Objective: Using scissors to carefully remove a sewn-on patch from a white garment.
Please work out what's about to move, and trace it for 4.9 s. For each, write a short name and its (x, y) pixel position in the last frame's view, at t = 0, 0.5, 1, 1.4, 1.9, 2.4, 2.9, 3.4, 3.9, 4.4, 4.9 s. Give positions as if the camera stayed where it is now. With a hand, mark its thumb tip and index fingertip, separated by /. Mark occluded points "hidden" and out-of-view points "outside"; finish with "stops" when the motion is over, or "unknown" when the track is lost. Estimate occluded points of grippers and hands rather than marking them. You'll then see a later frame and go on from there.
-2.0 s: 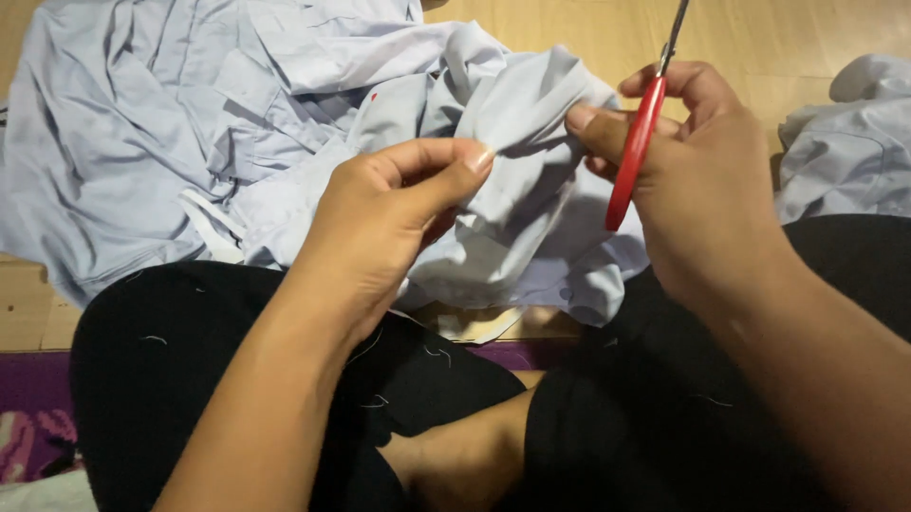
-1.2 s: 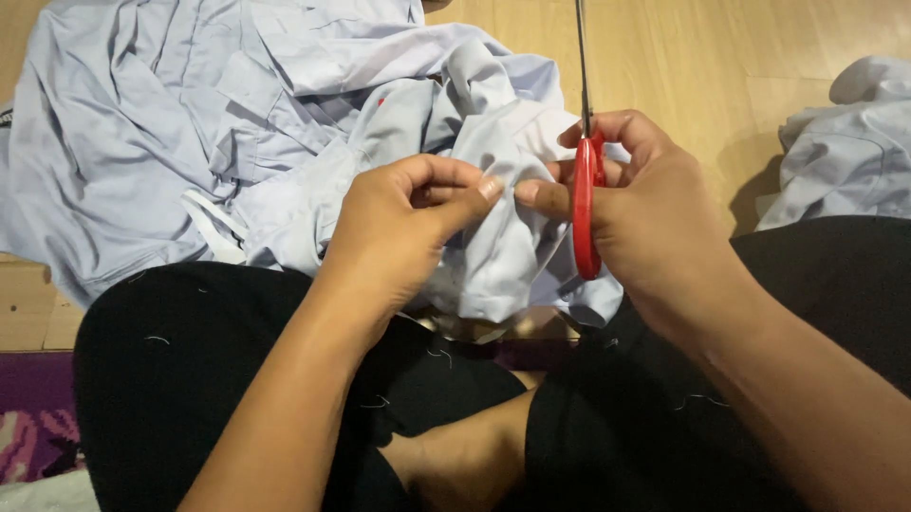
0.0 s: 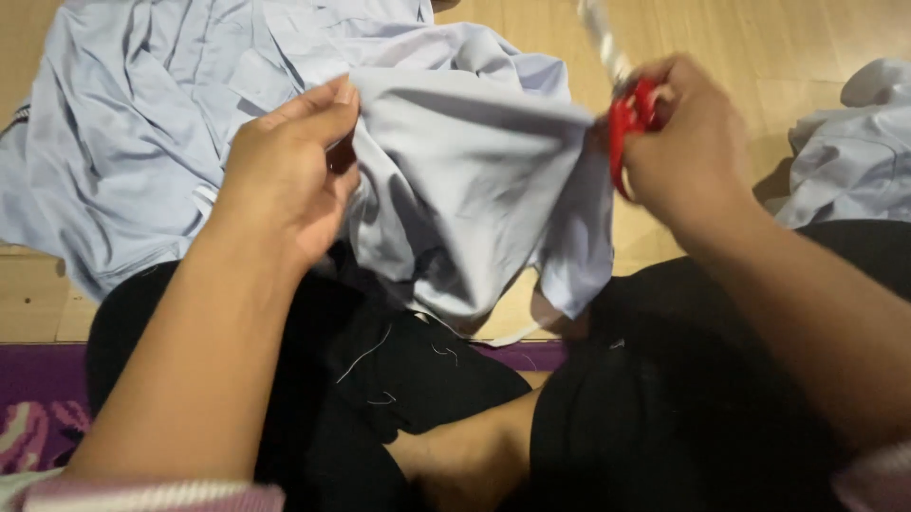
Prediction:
red-handled scissors: (626, 102) (588, 231) (613, 201) (638, 192) (701, 123) (565, 140) (724, 70) (534, 103) (726, 88) (536, 148) (705, 147)
white shirt with DANO name patch: (477, 192) (481, 209) (483, 197) (492, 177) (470, 139) (454, 150) (489, 146) (440, 148) (455, 151) (446, 134) (420, 135)
left hand: (362, 101)/(355, 81) (391, 158)/(394, 202) (472, 215)/(459, 186) (437, 35)/(425, 15) (327, 92)/(290, 44) (419, 97)/(408, 99) (376, 100)/(389, 125) (334, 121)/(352, 129) (307, 97)/(315, 112) (401, 107)/(406, 81) (206, 72)/(179, 22)
right hand: (617, 142)/(626, 97) (524, 260)/(583, 227) (563, 216)/(612, 207) (562, 216)/(649, 195) (634, 135)/(678, 140) (481, 154)/(553, 141) (645, 112)/(695, 77) (467, 170)/(539, 110) (663, 76)/(676, 110) (441, 176)/(528, 139) (650, 168)/(703, 151)

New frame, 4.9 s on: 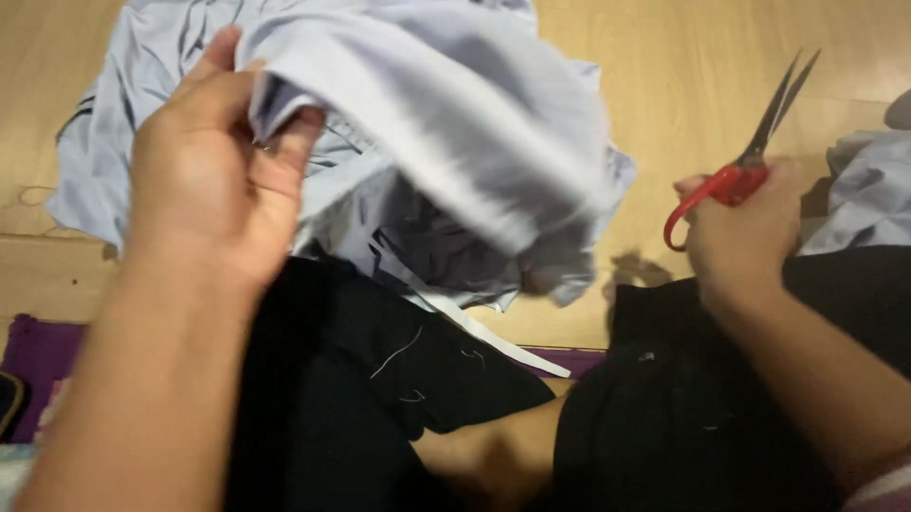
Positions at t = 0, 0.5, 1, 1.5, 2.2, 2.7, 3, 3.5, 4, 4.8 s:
red-handled scissors: (744, 168) (557, 211) (583, 172) (666, 174) (772, 150) (706, 144) (708, 143) (645, 142) (576, 254) (569, 250)
white shirt with DANO name patch: (463, 149) (486, 151) (503, 140) (477, 166) (493, 166) (496, 170) (515, 171) (495, 173) (504, 178) (501, 182)
left hand: (271, 87)/(244, 38) (419, 136)/(389, 107) (495, 177)/(465, 146) (339, 153)/(313, 110) (333, 134)/(295, 112) (478, 155)/(473, 134) (530, 174)/(530, 179) (471, 155)/(478, 159) (476, 166)/(484, 179) (489, 178)/(496, 192)
right hand: (686, 186)/(742, 171) (453, 232)/(547, 206) (523, 196)/(570, 182) (620, 223)/(653, 187) (680, 152)/(745, 139) (615, 171)/(662, 137) (597, 159)/(635, 141) (555, 162)/(594, 135) (524, 288)/(532, 276) (519, 265)/(534, 295)

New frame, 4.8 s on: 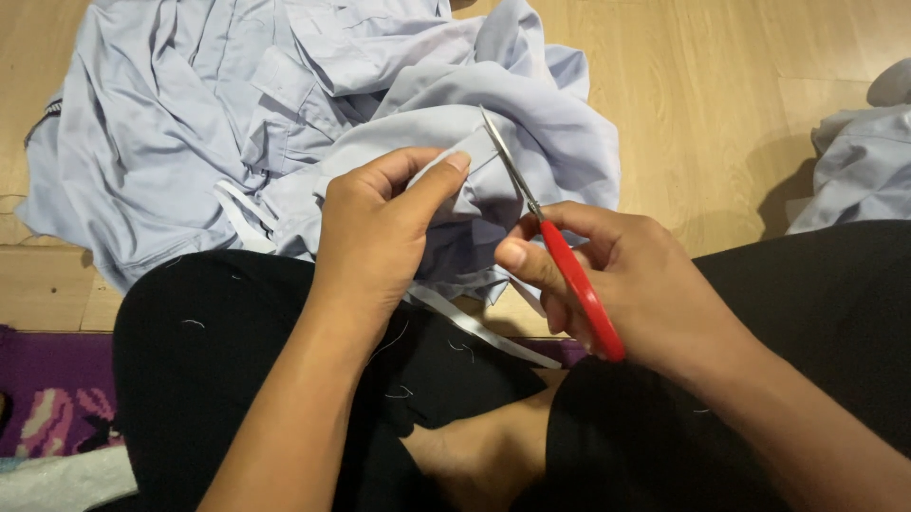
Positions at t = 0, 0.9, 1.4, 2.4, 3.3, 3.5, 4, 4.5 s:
red-handled scissors: (548, 230) (556, 224) (553, 228) (581, 127) (546, 197) (590, 203) (695, 191) (703, 157)
white shirt with DANO name patch: (477, 164) (477, 167) (478, 167) (467, 170) (461, 155) (466, 170) (479, 193) (468, 170)
left hand: (464, 158)/(472, 174) (458, 159)/(469, 168) (461, 161)/(469, 173) (421, 126)/(407, 130) (401, 123)/(391, 209) (422, 164)/(442, 185) (480, 319)/(445, 315) (621, 261)/(559, 208)
right hand: (497, 248)/(514, 279) (508, 234)/(535, 282) (503, 241)/(522, 282) (504, 175)/(547, 132) (499, 240)/(529, 199) (575, 244)/(575, 202) (648, 207)/(690, 182) (621, 165)/(669, 157)

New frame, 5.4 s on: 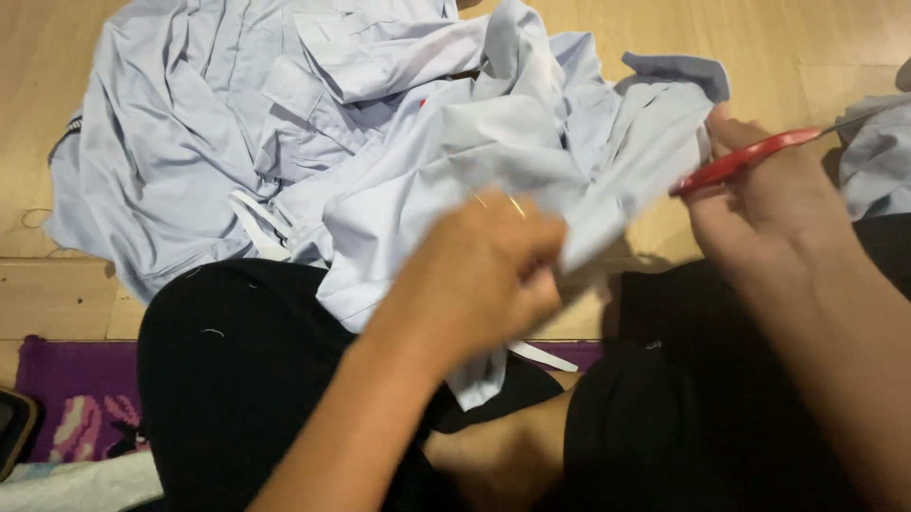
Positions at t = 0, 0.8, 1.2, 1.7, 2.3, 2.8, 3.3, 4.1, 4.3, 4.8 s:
red-handled scissors: (797, 138) (661, 217) (663, 154) (712, 56) (747, 26) (579, 70) (608, 83) (724, 25) (659, 108) (761, 44)
white shirt with DANO name patch: (498, 171) (527, 209) (579, 142) (532, 100) (531, 77) (505, 112) (481, 161) (520, 110) (513, 110) (554, 98)
left hand: (541, 279)/(530, 279) (590, 118)/(475, 53) (581, 62)/(565, 62) (379, 161)/(358, 190) (410, 107)/(404, 82) (427, 130)/(349, 112) (400, 107)/(408, 118) (366, 24)/(361, 29) (436, 97)/(415, 109) (469, 54)/(464, 66)
right hand: (714, 111)/(720, 116) (633, 200)/(643, 207) (618, 139)/(612, 150) (635, 87)/(695, 71) (665, 66)/(706, 35) (529, 90)/(581, 92) (575, 105)/(556, 132) (669, 41)/(683, 59) (616, 128)/(628, 141) (704, 54)/(737, 61)

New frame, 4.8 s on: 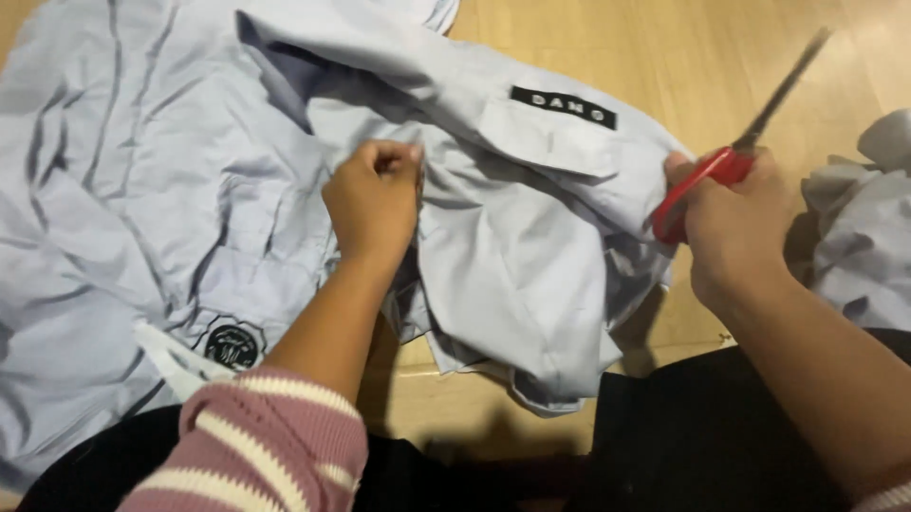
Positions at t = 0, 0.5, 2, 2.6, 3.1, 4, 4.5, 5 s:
red-handled scissors: (735, 154) (682, 159) (570, 259) (542, 248) (513, 233) (487, 213) (537, 232) (553, 260)
white shirt with DANO name patch: (512, 199) (512, 194) (473, 230) (472, 227) (461, 229) stops
left hand: (415, 149)/(411, 159) (441, 160)/(405, 155) (387, 221)/(380, 224) (389, 206)/(377, 193) (418, 225)/(416, 205) (419, 185)/(408, 194) (426, 249)/(408, 222) (384, 249)/(378, 263)
right hand: (674, 158)/(709, 167) (616, 195)/(662, 172) (546, 313)/(558, 239) (525, 302)/(569, 235) (509, 275)/(544, 216) (512, 234)/(515, 200) (516, 274)/(566, 224) (529, 313)/(583, 261)

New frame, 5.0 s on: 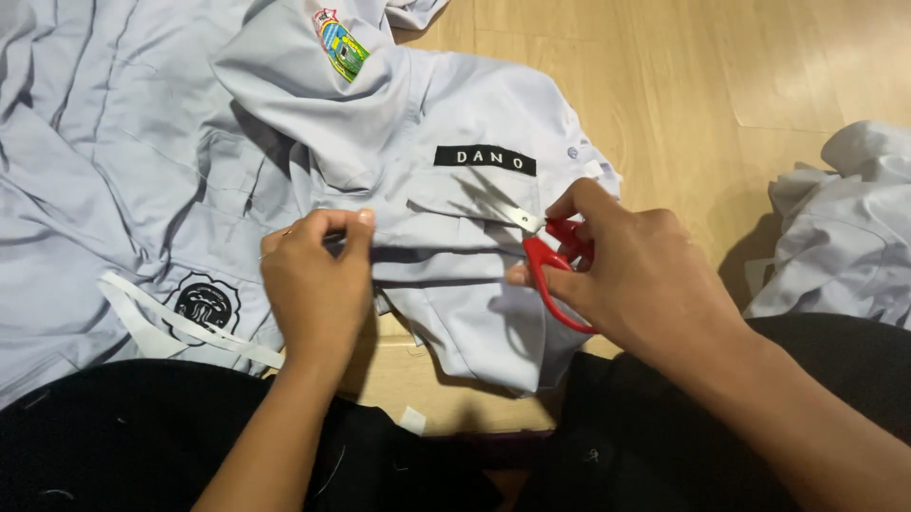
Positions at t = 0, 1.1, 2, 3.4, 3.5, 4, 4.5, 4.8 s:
red-handled scissors: (532, 230) (460, 257) (512, 258) (599, 279) (593, 277) (576, 281) (577, 272) (577, 268)
white shirt with DANO name patch: (448, 199) (443, 200) (456, 196) (456, 196) (456, 196) (463, 197) (477, 199) (475, 205)
left hand: (365, 214)/(359, 229) (362, 203)/(352, 223) (356, 240)/(349, 245) (531, 246)/(473, 175) (516, 233)/(494, 191) (499, 194)/(496, 207) (506, 123)/(513, 120) (532, 182)/(527, 143)
right hand: (507, 280)/(562, 233) (488, 283)/(495, 252) (523, 293)/(539, 249) (579, 273)/(576, 294) (584, 265)/(581, 301) (560, 271)/(570, 312) (553, 275)/(569, 285) (553, 270)/(567, 279)

